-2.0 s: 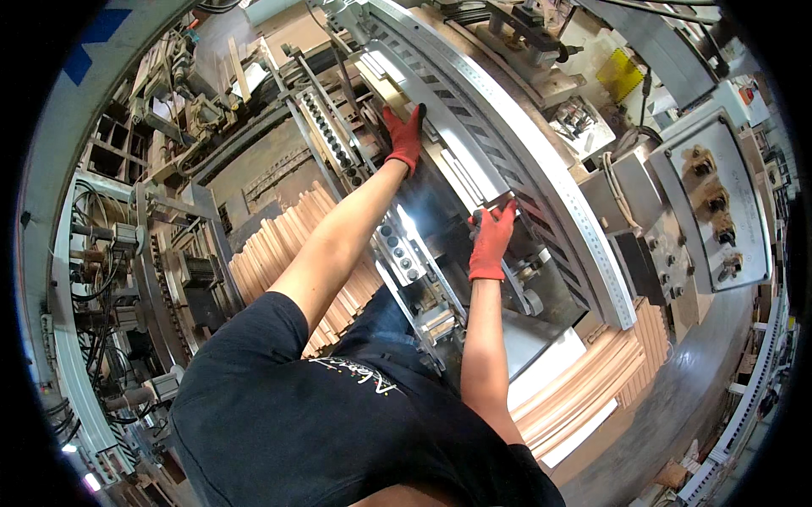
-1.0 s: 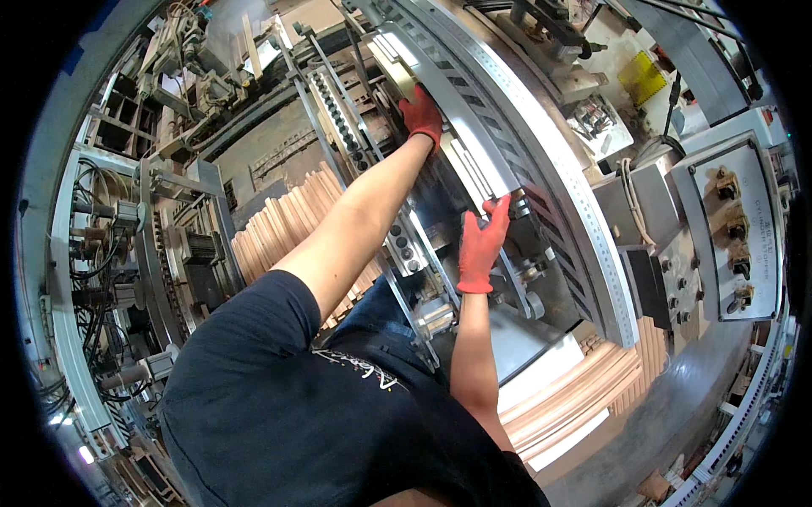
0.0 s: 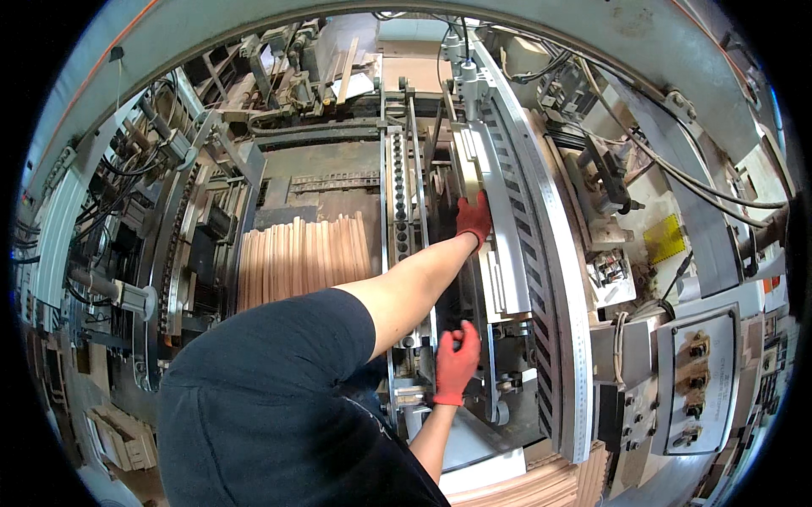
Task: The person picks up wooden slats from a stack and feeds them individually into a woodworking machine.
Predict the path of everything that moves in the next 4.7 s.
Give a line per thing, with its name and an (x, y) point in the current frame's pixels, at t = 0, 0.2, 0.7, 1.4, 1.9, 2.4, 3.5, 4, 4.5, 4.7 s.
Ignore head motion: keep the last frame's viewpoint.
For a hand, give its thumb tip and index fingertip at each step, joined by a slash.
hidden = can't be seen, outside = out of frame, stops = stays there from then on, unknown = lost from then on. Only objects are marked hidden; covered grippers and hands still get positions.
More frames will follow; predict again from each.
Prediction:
long white wooden jig: (492, 215) (490, 215) (489, 222) (476, 224) (475, 227) (476, 226) (426, 204) (440, 210) (436, 219) (424, 226)
wooden slat: hidden hidden hidden hidden hidden hidden (445, 215) (471, 240) (474, 276) (471, 305)
left hand: (482, 192)/(464, 198) (479, 191)/(464, 198) (478, 192)/(467, 199) (472, 187)/(463, 194) (471, 187)/(460, 192) (473, 207)/(455, 188) (422, 254)/(410, 217) (430, 264)/(422, 225) (413, 291)/(409, 245) (406, 326)/(416, 290)
right hand: (451, 334)/(464, 325) (425, 339)/(432, 335) (421, 344)/(426, 332) (416, 342)/(425, 328) (419, 340)/(429, 329) (509, 310)/(503, 315) (425, 268)/(441, 262) (445, 315)/(465, 301) (451, 347)/(459, 338) (430, 389)/(436, 366)

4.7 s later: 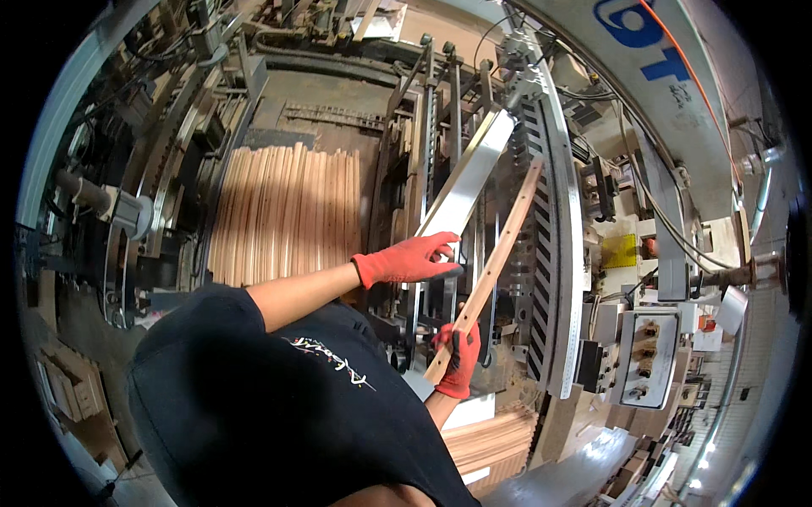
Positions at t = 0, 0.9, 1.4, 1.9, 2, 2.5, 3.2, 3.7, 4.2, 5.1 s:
wooden slat: (497, 262) (346, 208) (326, 195) (274, 187) (270, 186) (252, 223) (256, 215) (256, 220) hidden hidden
left hand: (454, 270)/(457, 240) (321, 187)/(353, 193) (325, 279)/(339, 230) (288, 251)/(289, 209) (282, 247)/(280, 208) (257, 245)/(249, 240) (253, 239)/(247, 230) (285, 286)/(272, 277) (274, 282)/(273, 274) (328, 274)/(341, 263)
right hand: (460, 327)/(459, 309) (365, 347)/(352, 313) (333, 310)/(326, 292) (435, 327)/(447, 323) (433, 327)/(442, 328) (429, 325)/(433, 330) (431, 326)/(431, 335) (429, 327)/(431, 336) (418, 325)/(420, 335) (422, 480)/(423, 488)

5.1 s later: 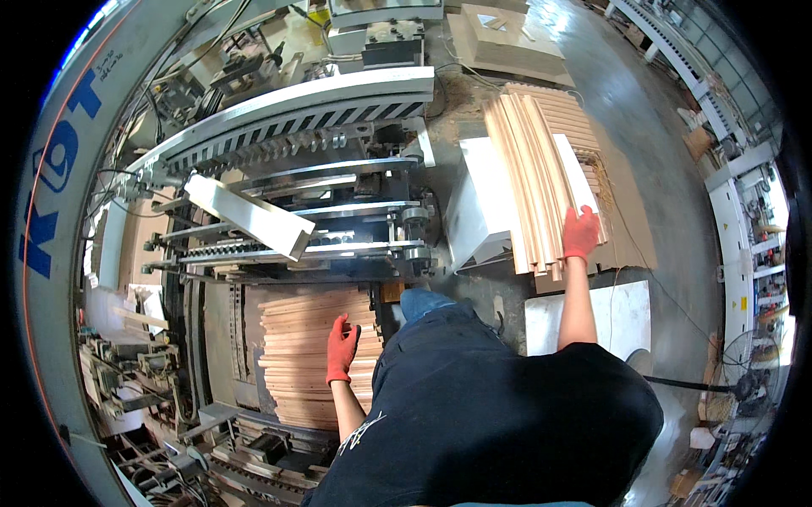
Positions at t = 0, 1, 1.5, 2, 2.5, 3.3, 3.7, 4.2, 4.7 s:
wooden slat: (567, 190) (636, 134) (524, 159) (400, 222) (374, 208) (350, 205) (342, 197) (334, 206) (334, 212)
left hand: (358, 327)/(347, 314) (390, 288)/(382, 257) (426, 225)/(417, 195) (292, 278)/(264, 259) (272, 265)/(243, 254) (262, 256)/(231, 263) (249, 249)/(226, 250) (227, 264)/(221, 260) (241, 261)/(224, 265)
right hand: (572, 211)/(583, 210) (588, 172)/(579, 162) (516, 154)/(505, 150) (575, 145)/(562, 143) (547, 130)/(540, 126) (509, 132)/(501, 135) (501, 131)/(495, 127) (487, 131)/(483, 128) (483, 135)/(482, 135)

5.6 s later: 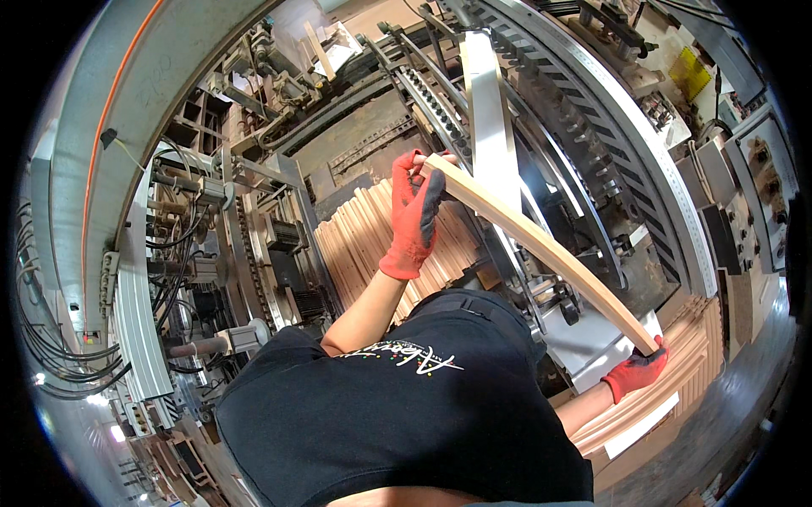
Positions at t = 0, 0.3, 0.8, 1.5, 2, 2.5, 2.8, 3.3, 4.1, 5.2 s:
wooden slat: (548, 247) (539, 244) (540, 246) (550, 258) (553, 257) (543, 256) (538, 256) (525, 223) (518, 125) hidden
left hand: (432, 171)/(425, 156) (437, 173)/(419, 154) (424, 168)/(424, 160) (421, 171)/(416, 158) (411, 162)/(408, 149) (422, 165)/(416, 155) (413, 164)/(415, 163) (437, 108)/(433, 98) (487, 142)/(459, 118) (498, 118)/(479, 104)
right hand: (665, 353)/(666, 341) (663, 343)/(659, 337) (663, 348)/(658, 340) (665, 357)/(662, 340) (666, 359)/(670, 343) (663, 347)/(657, 337) (664, 340)/(651, 340) (587, 348)/(590, 328) (523, 197)/(529, 186) (524, 200)/(536, 199)

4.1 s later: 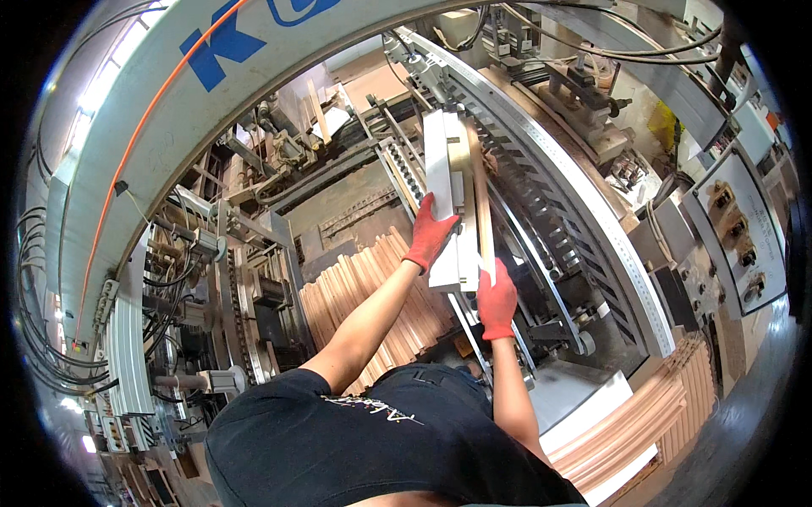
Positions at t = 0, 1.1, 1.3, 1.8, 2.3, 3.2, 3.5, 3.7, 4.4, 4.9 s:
long white wooden jig: (449, 196) (470, 192) (495, 190) (505, 178) (505, 183) (504, 179) (517, 181) (496, 181) (502, 184) (499, 178)
left hand: (456, 218)/(432, 195) (467, 195)/(452, 180) (486, 188)/(464, 171) (512, 172)/(486, 159) (499, 165)/(475, 151) (468, 154)/(474, 160) (485, 155)/(486, 175) (452, 156)/(472, 158) (471, 161)/(475, 181) (474, 153)/(472, 178)
right hand: (484, 271)/(492, 260) (486, 275)/(499, 273) (541, 261)/(552, 266) (553, 249)/(556, 258) (548, 253)/(555, 246) (546, 261)/(557, 255) (549, 266)/(565, 258) (533, 268)/(563, 248) (486, 314)/(495, 301) (485, 311)/(493, 302)

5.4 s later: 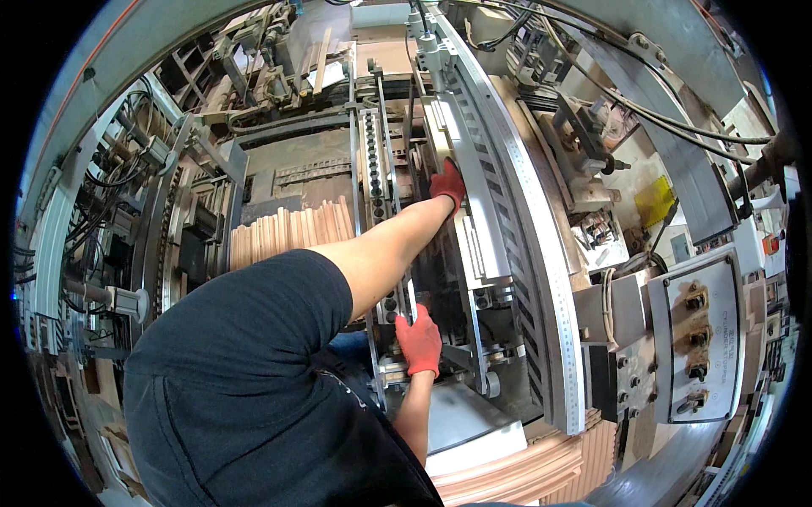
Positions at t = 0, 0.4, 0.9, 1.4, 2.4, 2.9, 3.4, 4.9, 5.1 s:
long white wooden jig: (466, 189) (470, 190) (471, 195) (469, 191) (477, 195) (411, 198) (401, 188) (361, 182) (361, 182)
wooden slat: hidden hidden hidden hidden hidden hidden (427, 194) (365, 182) (322, 189)
left hand: (448, 158)/(440, 179) (454, 159)/(446, 180) (458, 160)/(451, 181) (454, 160)/(450, 182) (401, 239)/(401, 228) (421, 263)/(408, 218) (394, 254)/(385, 214) (334, 201)/(384, 211) (283, 196)/(342, 187)
right hand: (400, 316)/(414, 308) (404, 316)/(417, 308) (407, 316)/(418, 310) (405, 317)/(418, 309) (506, 266)/(500, 271) (394, 285)/(388, 285) (413, 252)/(428, 248) (368, 345)/(376, 332) (361, 352)/(360, 341)

